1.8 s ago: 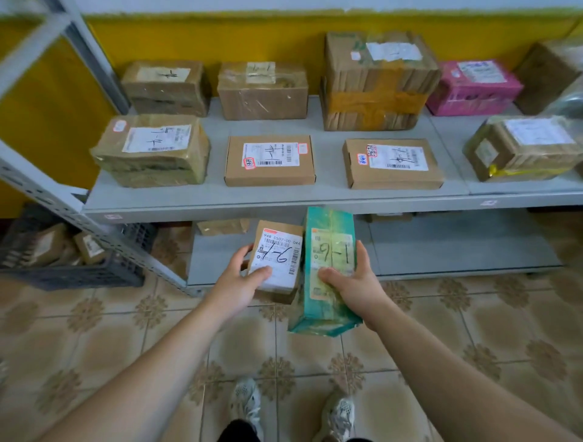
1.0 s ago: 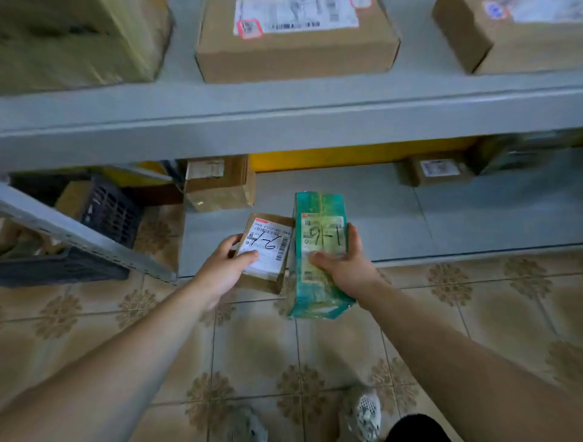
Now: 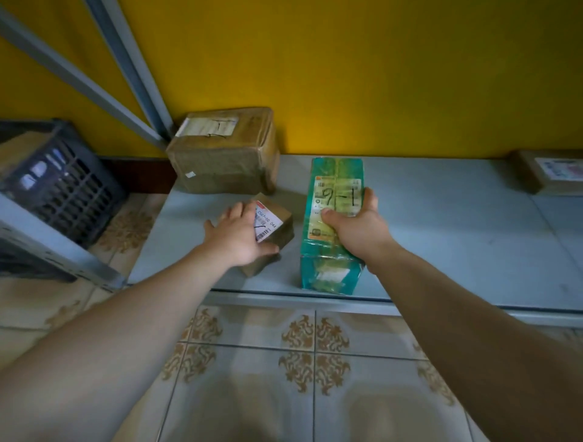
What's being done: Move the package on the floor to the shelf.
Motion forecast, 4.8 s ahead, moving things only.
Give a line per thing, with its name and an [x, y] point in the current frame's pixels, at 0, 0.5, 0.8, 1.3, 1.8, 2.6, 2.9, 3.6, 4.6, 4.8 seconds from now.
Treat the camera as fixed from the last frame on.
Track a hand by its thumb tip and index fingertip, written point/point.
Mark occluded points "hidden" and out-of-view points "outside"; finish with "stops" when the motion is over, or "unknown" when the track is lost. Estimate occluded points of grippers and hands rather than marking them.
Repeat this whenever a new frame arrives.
small brown cardboard box: [264, 232] [215, 237] [201, 239] [199, 242] [196, 241] stops
teal box with airplane print: [332, 223] [271, 207] [269, 204] [196, 190] [297, 163] [318, 146] [314, 146] [313, 140] hidden hidden
left hand: [281, 245]/[255, 195] [242, 230]/[225, 199] [226, 226]/[215, 204] [229, 222]/[213, 207] [231, 224]/[213, 207] [226, 225]/[215, 210] [227, 226]/[216, 211] [227, 226]/[216, 210] [188, 226]/[175, 183] unknown
right hand: [328, 211]/[351, 194] [304, 196]/[336, 193] [303, 188]/[337, 193] [293, 225]/[298, 191] [287, 165]/[315, 138] [303, 151]/[326, 118] [311, 146]/[329, 122] [312, 138]/[329, 116] [296, 156]/[315, 109] outside

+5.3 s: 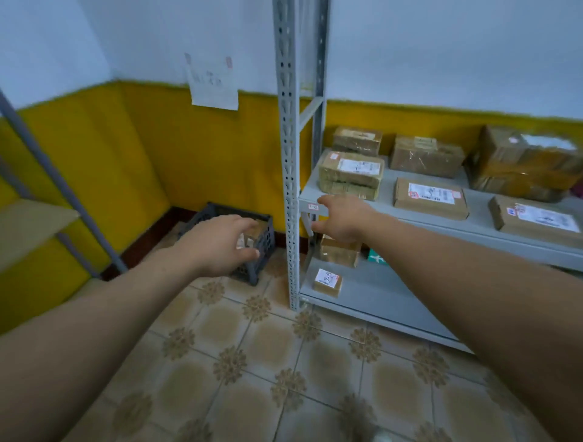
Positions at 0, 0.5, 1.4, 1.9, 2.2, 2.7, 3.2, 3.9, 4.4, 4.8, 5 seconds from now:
flat brown box marked 9-1: hidden [212, 232] [212, 232] [212, 232] [212, 232] [212, 232] [211, 234] [219, 231] [216, 223] [204, 190] [189, 164]
taped brown box with cartoon print: [254, 231] [254, 231] [254, 231] [254, 231] [254, 231] [254, 231] [254, 227] [238, 229] [234, 229] [225, 189] [212, 164]
left hand: [262, 248]/[259, 215] [175, 225]/[172, 193] [168, 180]/[171, 171] [193, 180]/[195, 179] [203, 198]/[202, 200] [215, 232]/[210, 231] [215, 241]/[204, 236] [218, 239]/[211, 238] [211, 230]/[210, 225] [194, 196]/[194, 189] [178, 172]/[176, 163]
right hand: [308, 221]/[318, 194] [215, 186]/[224, 162] [196, 163]/[209, 155] [226, 166]/[236, 165] [235, 188]/[242, 191] [247, 223]/[260, 219] [242, 230]/[254, 220] [230, 230]/[242, 220] [227, 229]/[238, 220] [225, 185]/[238, 182] [214, 160]/[228, 159]

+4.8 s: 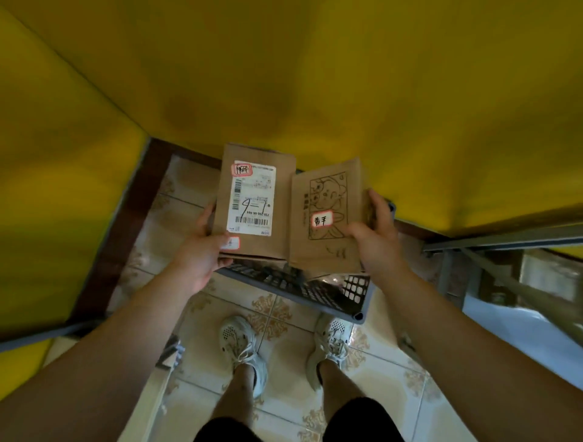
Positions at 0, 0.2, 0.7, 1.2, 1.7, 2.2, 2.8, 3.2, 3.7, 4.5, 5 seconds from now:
flat brown box marked 9-1: [255, 203] [205, 177] hidden hidden hidden hidden hidden hidden hidden hidden hidden
taped brown box with cartoon print: [328, 217] [326, 198] hidden hidden hidden hidden hidden hidden hidden hidden hidden
left hand: [233, 236]/[224, 201] [171, 236]/[148, 173] unknown
right hand: [338, 221]/[366, 186] [358, 211]/[389, 154] unknown

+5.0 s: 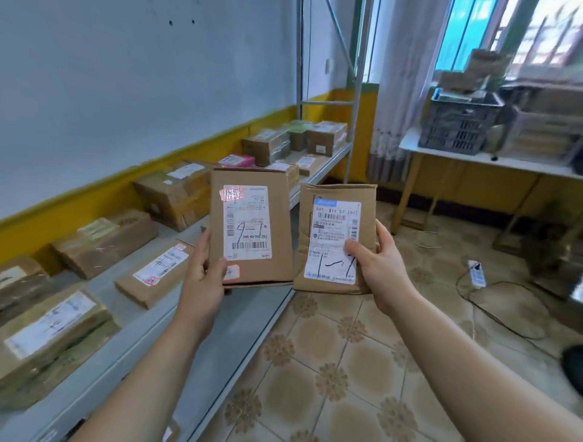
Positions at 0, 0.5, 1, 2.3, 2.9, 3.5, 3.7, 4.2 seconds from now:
flat brown box marked 9-1: [251, 226] [299, 199] [272, 240] [229, 359] [208, 364] [203, 365] [192, 379] [194, 383]
taped brown box with cartoon print: [335, 239] [375, 198] [338, 218] [261, 305] [244, 320] [247, 322] [245, 325] [244, 326]
left hand: [223, 257]/[216, 225] [303, 215]/[285, 192] [279, 241]/[265, 226] [235, 350]/[220, 347] [215, 368]/[204, 365] [229, 373]/[214, 357] [219, 377]/[204, 365] [222, 368]/[207, 363]
right hand: [346, 242]/[370, 217] [388, 198]/[398, 181] [347, 212]/[349, 199] [264, 298]/[262, 288] [247, 315]/[245, 304] [249, 316]/[248, 311] [248, 318]/[248, 314] [242, 329]/[237, 315]

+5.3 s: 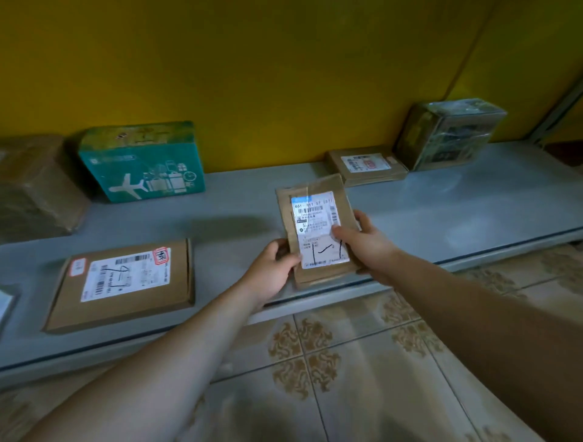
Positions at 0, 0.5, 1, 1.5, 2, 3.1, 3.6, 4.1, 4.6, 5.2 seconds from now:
taped brown box with cartoon print: [319, 230] [423, 221] [424, 213] [430, 208] [435, 212] [531, 193] [531, 193] hidden hidden hidden
left hand: [301, 253]/[300, 244] [366, 258]/[342, 235] stops
right hand: [332, 228]/[344, 215] [428, 215]/[439, 211] [406, 211]/[410, 196] [399, 215]/[405, 198] [403, 222]/[410, 202] unknown

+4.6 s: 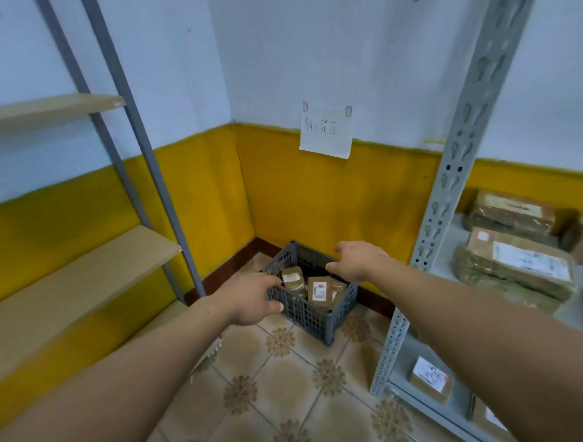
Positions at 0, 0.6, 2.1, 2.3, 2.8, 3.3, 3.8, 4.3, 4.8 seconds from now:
flat brown box marked 1-7: [320, 291] [320, 291] [319, 291] [317, 290] [317, 289] [312, 264] [292, 204] [297, 176] [443, 372]
tape-wrapped brown parcel marked 9-1: [292, 280] [292, 280] [293, 279] [296, 277] [303, 272] [289, 257] [266, 194] [271, 161] [374, 259]
left hand: [285, 303]/[282, 275] [260, 248]/[261, 246] [296, 283]/[290, 275] [297, 283]/[293, 271] [301, 277]/[300, 268] [284, 260]/[285, 253] [258, 200]/[257, 187] [260, 171]/[263, 146] [349, 261]/[367, 222]
right hand: [324, 262]/[338, 252] [303, 231]/[314, 230] [318, 286]/[329, 278] [319, 280]/[332, 274] [319, 283]/[331, 273] [314, 256]/[330, 249] [297, 197]/[320, 184] [314, 165]/[347, 142] [479, 340]/outside

